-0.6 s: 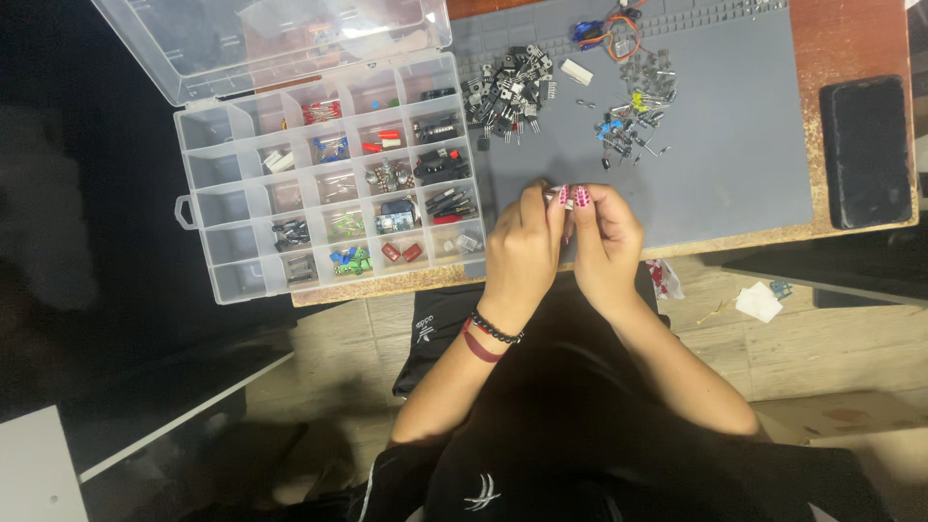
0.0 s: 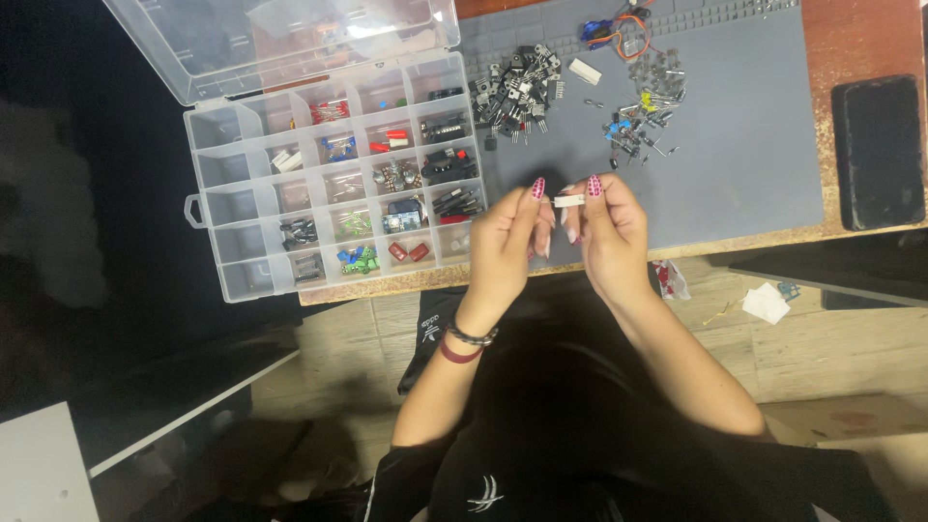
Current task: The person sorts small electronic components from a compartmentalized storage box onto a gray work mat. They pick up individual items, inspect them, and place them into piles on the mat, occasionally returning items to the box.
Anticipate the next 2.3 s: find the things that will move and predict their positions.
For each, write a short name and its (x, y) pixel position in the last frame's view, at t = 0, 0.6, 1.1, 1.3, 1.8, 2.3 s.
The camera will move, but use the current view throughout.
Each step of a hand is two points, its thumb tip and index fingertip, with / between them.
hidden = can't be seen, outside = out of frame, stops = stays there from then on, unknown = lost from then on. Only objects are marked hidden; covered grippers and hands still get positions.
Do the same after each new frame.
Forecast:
left hand: (532, 190)/(551, 222) (540, 203)/(550, 229) (530, 209)/(544, 205) (539, 212)/(550, 224) (536, 212)/(537, 229) (545, 211)/(538, 220)
right hand: (594, 184)/(568, 195) (591, 193)/(571, 200) (589, 184)/(569, 193) (571, 193)/(557, 205) (553, 204)/(560, 192) (567, 199)/(561, 201)

